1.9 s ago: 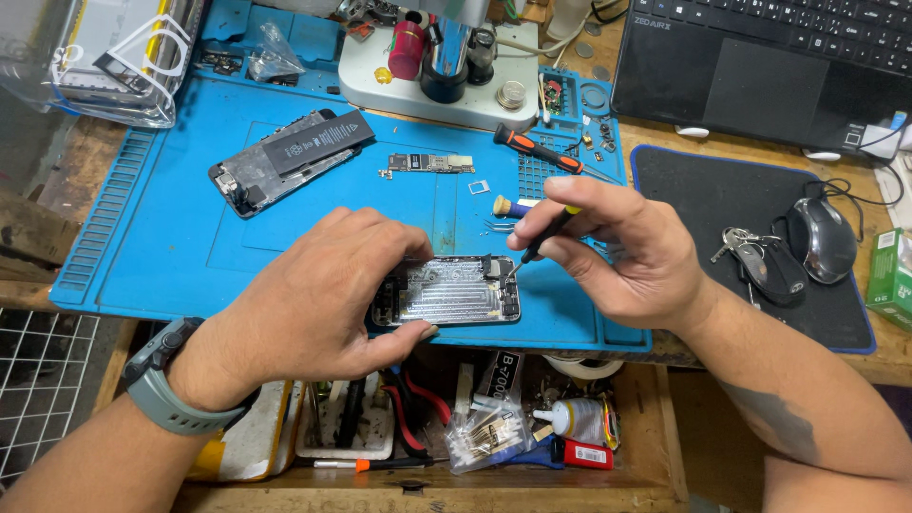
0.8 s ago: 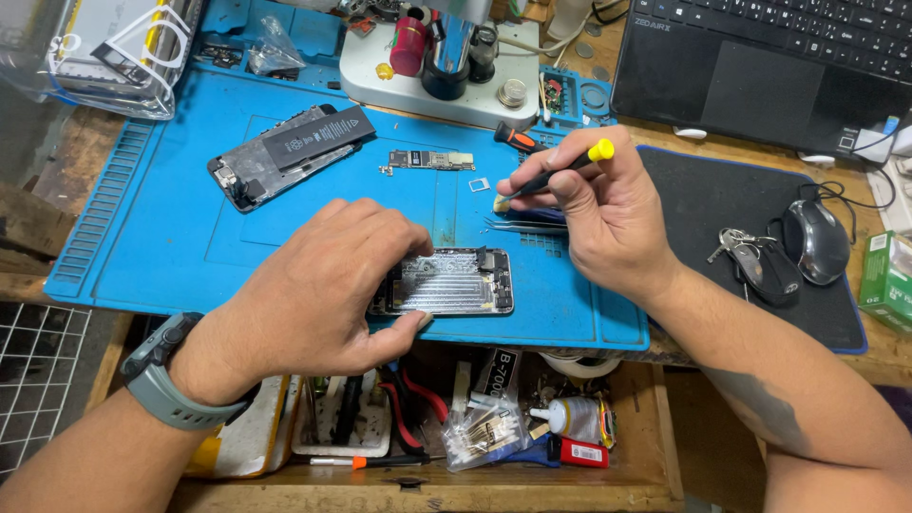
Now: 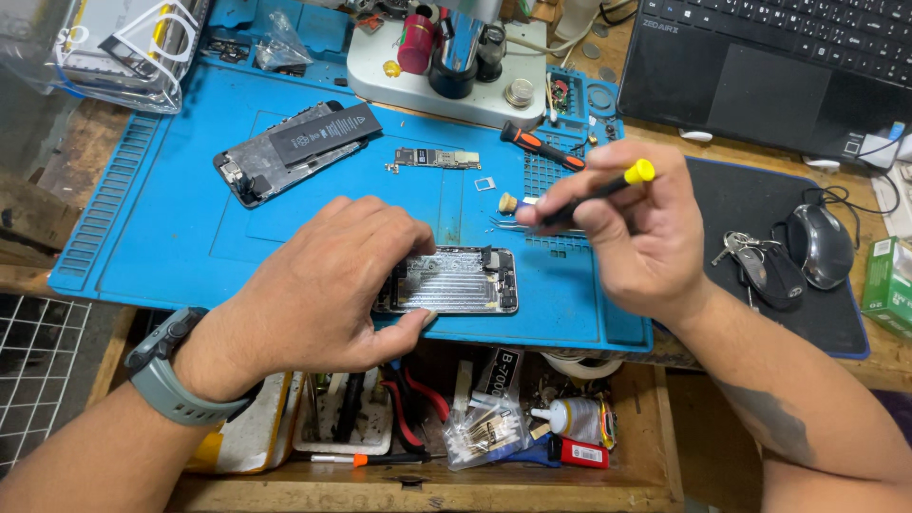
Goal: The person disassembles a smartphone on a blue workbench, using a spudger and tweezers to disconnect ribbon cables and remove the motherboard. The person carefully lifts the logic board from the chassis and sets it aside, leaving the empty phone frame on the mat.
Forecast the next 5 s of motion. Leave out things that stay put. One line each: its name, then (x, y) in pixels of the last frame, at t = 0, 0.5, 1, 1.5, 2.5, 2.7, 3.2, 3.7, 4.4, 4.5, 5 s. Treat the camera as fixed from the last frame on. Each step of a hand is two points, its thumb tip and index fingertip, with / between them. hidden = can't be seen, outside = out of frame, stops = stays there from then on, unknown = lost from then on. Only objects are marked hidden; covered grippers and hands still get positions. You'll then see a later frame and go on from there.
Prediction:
black precision screwdriver with yellow cap: (581, 201) (547, 253) (547, 254) (536, 259) (540, 247) (536, 270) (532, 270) (529, 270) (542, 253) (543, 254) (538, 242)
left hand: (422, 318)/(422, 251) (422, 318)/(419, 255) (422, 318)/(419, 258) (420, 318)/(417, 259) (421, 318)/(417, 258) (420, 317)/(417, 260) (422, 317)/(425, 250) (445, 463)/(489, 453) (455, 449)/(478, 435) (445, 353)/(451, 322) (435, 317)/(423, 246)
right hand: (579, 211)/(593, 159) (541, 269)/(558, 220) (534, 271)/(549, 226) (537, 270)/(530, 237) (553, 240)/(541, 212) (540, 304)/(540, 255) (535, 274)/(536, 242) (536, 270)/(525, 250) (533, 271)/(532, 225) (536, 279)/(538, 222) (536, 262)/(534, 187)

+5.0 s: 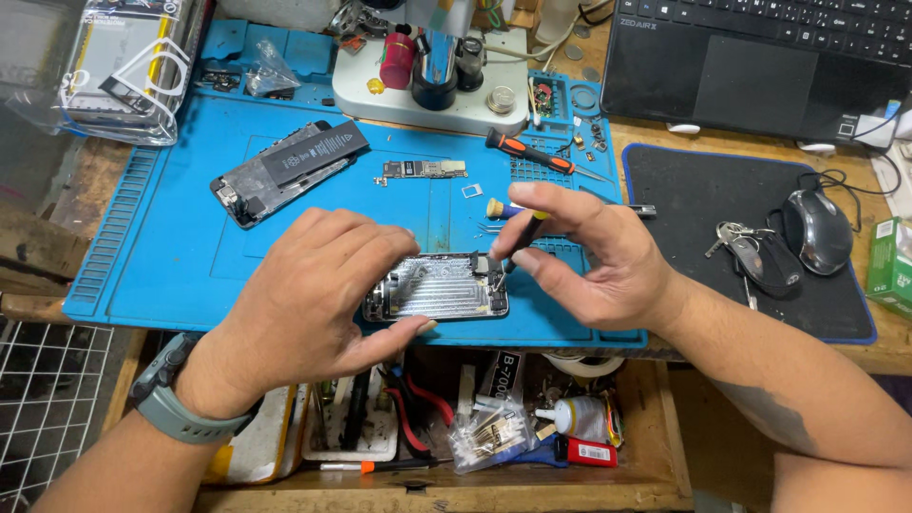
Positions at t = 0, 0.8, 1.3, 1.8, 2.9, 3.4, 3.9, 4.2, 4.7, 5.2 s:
black precision screwdriver with yellow cap: (522, 244) (564, 196) (543, 222) (555, 239) (543, 248) (579, 146) (550, 172) (554, 171) (553, 197) (530, 276)
left hand: (425, 321)/(410, 253) (421, 327)/(409, 253) (419, 325)/(404, 250) (421, 327)/(403, 254) (419, 331)/(401, 258) (419, 330)/(401, 256) (420, 330)/(405, 257) (420, 330)/(405, 258) (412, 332)/(397, 255) (408, 329)/(395, 253)
right hand: (523, 264)/(513, 190) (558, 220)/(590, 119) (526, 249)/(556, 168) (543, 258)/(581, 200) (528, 276)/(554, 215) (566, 157)/(593, 117) (559, 167)/(558, 152) (565, 163)/(560, 154) (553, 201)/(555, 182) (527, 295)/(536, 254)

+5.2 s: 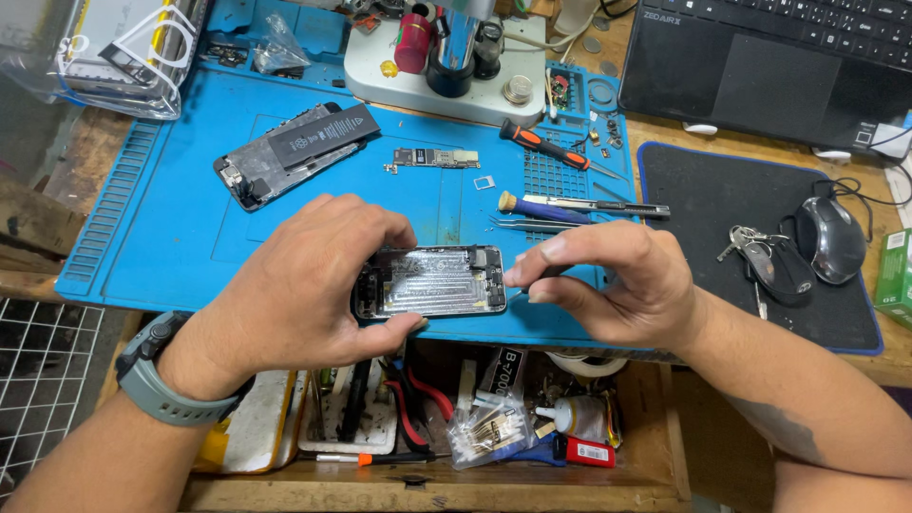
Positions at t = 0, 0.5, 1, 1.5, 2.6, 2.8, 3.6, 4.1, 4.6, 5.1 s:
black precision screwdriver with yellow cap: (544, 274) (537, 289) (531, 275) (518, 279) (509, 268) (507, 279) (508, 270) (518, 269) (518, 270) (518, 256)
right hand: (539, 293)/(553, 251) (534, 308)/(554, 267) (523, 293)/(545, 250) (503, 301)/(523, 254) (513, 280)/(507, 248) (516, 320)/(514, 264) (522, 273)/(513, 245) (505, 294)/(509, 242) (514, 290)/(517, 234) (517, 278)/(524, 216)

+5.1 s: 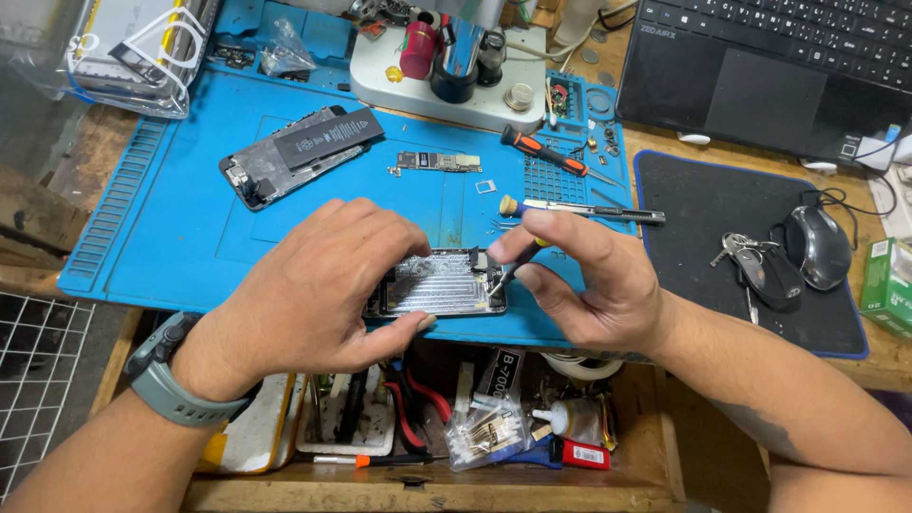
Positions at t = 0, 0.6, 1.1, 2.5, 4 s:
black precision screwdriver with yellow cap: (523, 256) (523, 260) (521, 265) (538, 252) (552, 214)
right hand: (521, 278)/(531, 217) (526, 276)/(537, 215) (520, 282)/(524, 234) (530, 284)/(572, 181) (537, 236)/(579, 153)

